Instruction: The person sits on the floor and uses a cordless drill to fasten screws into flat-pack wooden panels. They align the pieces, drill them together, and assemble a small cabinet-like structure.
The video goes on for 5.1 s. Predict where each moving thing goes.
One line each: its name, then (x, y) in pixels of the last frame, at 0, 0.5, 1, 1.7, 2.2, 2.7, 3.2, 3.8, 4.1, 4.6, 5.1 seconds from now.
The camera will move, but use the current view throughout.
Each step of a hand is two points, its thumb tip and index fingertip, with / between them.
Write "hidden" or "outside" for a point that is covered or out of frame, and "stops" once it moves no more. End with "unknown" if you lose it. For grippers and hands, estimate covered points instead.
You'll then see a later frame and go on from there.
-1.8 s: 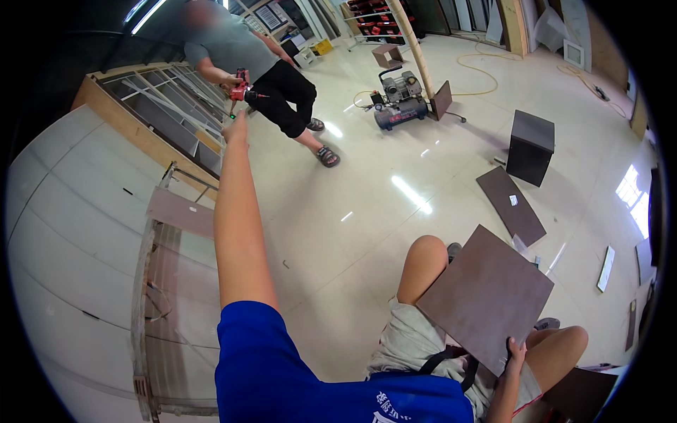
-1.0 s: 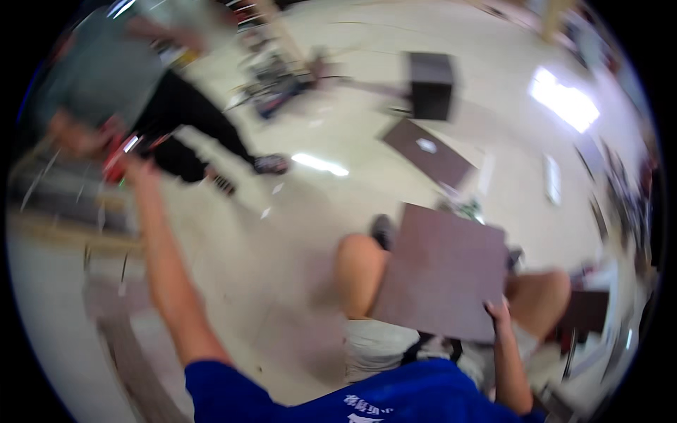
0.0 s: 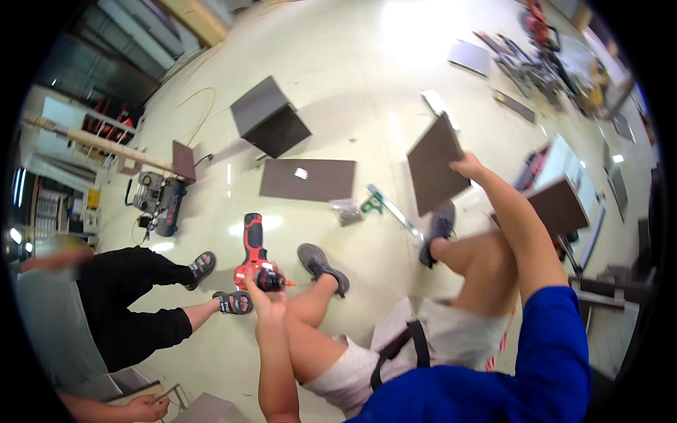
red and black cordless drill: (256, 260) (244, 235) (236, 238) (236, 243) (234, 239) (230, 242) (242, 234) (273, 234) (312, 216) (337, 220) (341, 217)
square brown wooden panel: (437, 165) (422, 168) (417, 168) stops
partly assembled dark gray cabinet: (270, 116) (270, 116) (270, 116) (271, 116) (299, 118) (314, 129) (340, 169) (378, 203) stops
left hand: (248, 266)/(260, 264) (226, 249)/(250, 247) (221, 256)/(247, 254) (222, 269)/(253, 261) (223, 263)/(248, 256) (219, 261)/(239, 250) (233, 249)/(251, 244) (258, 249)/(280, 246) (301, 231)/(320, 230) (334, 228)/(341, 232) (338, 229)/(348, 232)
right hand: (453, 165)/(453, 160) (447, 170)/(454, 170) (325, 101)/(328, 104) (294, 111)/(303, 116) (327, 143)/(333, 147) (354, 129)/(344, 140) (370, 180)/(363, 179) (438, 224)/(434, 225) (452, 180)/(460, 179) (448, 168)/(455, 170) (447, 164)/(454, 170)

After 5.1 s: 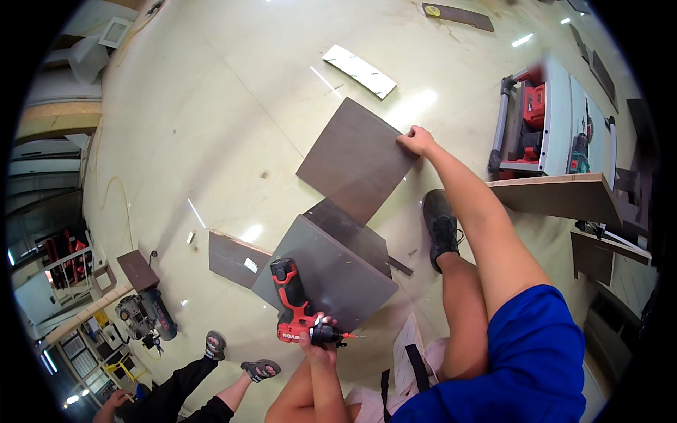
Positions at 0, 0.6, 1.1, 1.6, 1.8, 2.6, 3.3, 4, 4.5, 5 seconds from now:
red and black cordless drill: (295, 309) (273, 339) (251, 384) (267, 324) (268, 312) (292, 343) (398, 422) (555, 329) (415, 277) (440, 271)
square brown wooden panel: (357, 160) (385, 145) (348, 251) (333, 242) (317, 256) (336, 305) outside (335, 309) (340, 309) (338, 313)
left hand: (298, 334)/(312, 314) (281, 358)/(279, 341) (262, 399)/(258, 379) (270, 340)/(271, 320) (269, 329)/(272, 309) (297, 356)/(295, 344) outside (349, 327)/(297, 307) (354, 331)/(297, 309) (358, 334)/(301, 312)
right hand: (396, 140)/(407, 138) (468, 144)/(468, 126) (420, 218)/(421, 203) (396, 229)/(391, 215) (377, 248)/(372, 231) (387, 306)/(384, 288) (426, 418)/(406, 402) (487, 361)/(515, 326) (450, 300)/(436, 287) (471, 300)/(452, 279)

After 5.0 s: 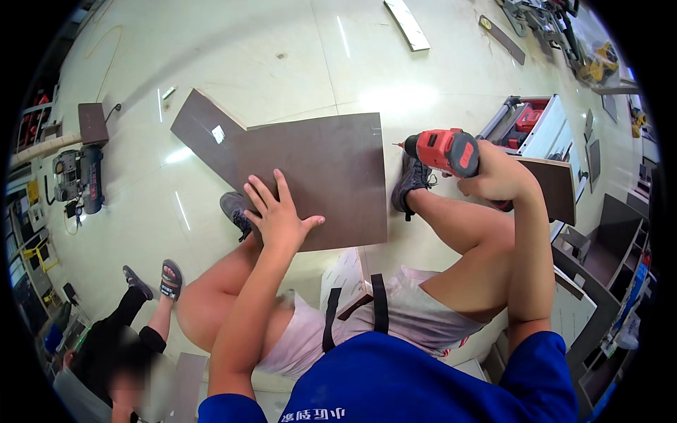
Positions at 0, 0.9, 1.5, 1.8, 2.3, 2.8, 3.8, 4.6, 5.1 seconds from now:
red and black cordless drill: (450, 153) (423, 179) (425, 178) (425, 177) (427, 176) (427, 177) (426, 177) (424, 141) (420, 140)
right hand: (470, 187)/(455, 167) (447, 193)/(426, 157) (445, 193)/(424, 156) (448, 196)/(423, 154) (447, 195)/(422, 153) (448, 196)/(421, 153) (443, 200)/(422, 153) (422, 175)/(413, 146) (417, 168)/(407, 149)

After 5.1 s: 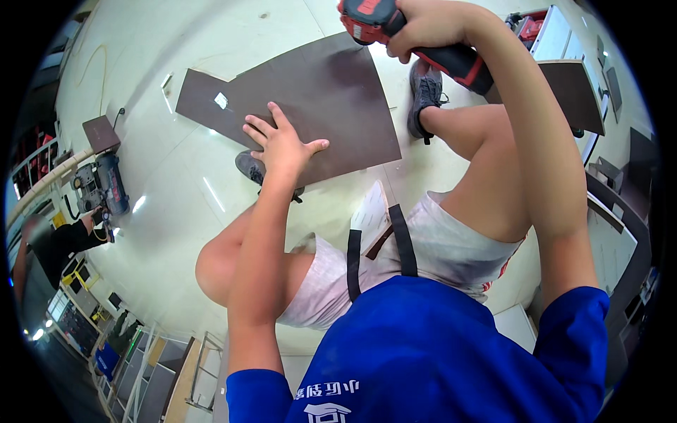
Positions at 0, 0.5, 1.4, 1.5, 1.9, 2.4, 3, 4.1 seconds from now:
right hand: (397, 54)/(386, 45) (392, 46)/(386, 42) (394, 44)/(395, 43) (394, 45)/(397, 43) (391, 45)/(395, 44) (393, 46)/(397, 44) (394, 55)/(388, 37) (408, 43)/(399, 34)

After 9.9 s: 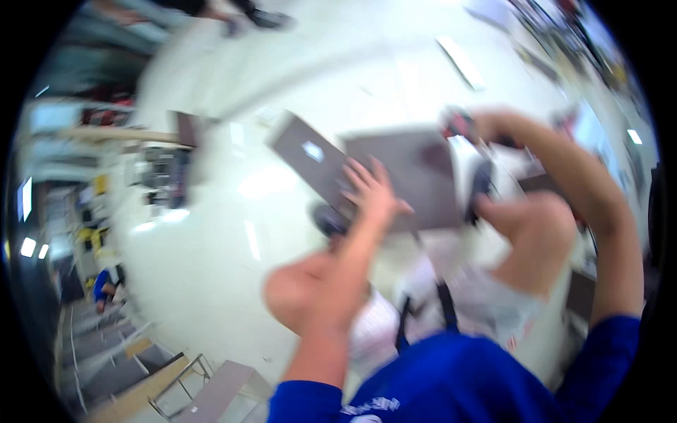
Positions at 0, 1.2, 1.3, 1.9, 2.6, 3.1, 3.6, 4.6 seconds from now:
red and black cordless drill: (463, 127) (454, 129) (455, 129) (490, 106) (540, 113) (529, 105) stops
square brown wooden panel: (404, 180) (402, 184) (402, 183) (401, 182) (399, 181) (383, 181) (392, 180) (390, 183)
right hand: (479, 146)/(471, 143) (474, 148)/(468, 147) (475, 148)/(468, 146) (502, 136)/(495, 126) (529, 105)/(521, 102) (516, 97)/(516, 96) (517, 95)/(515, 93) (519, 92)/(512, 90)

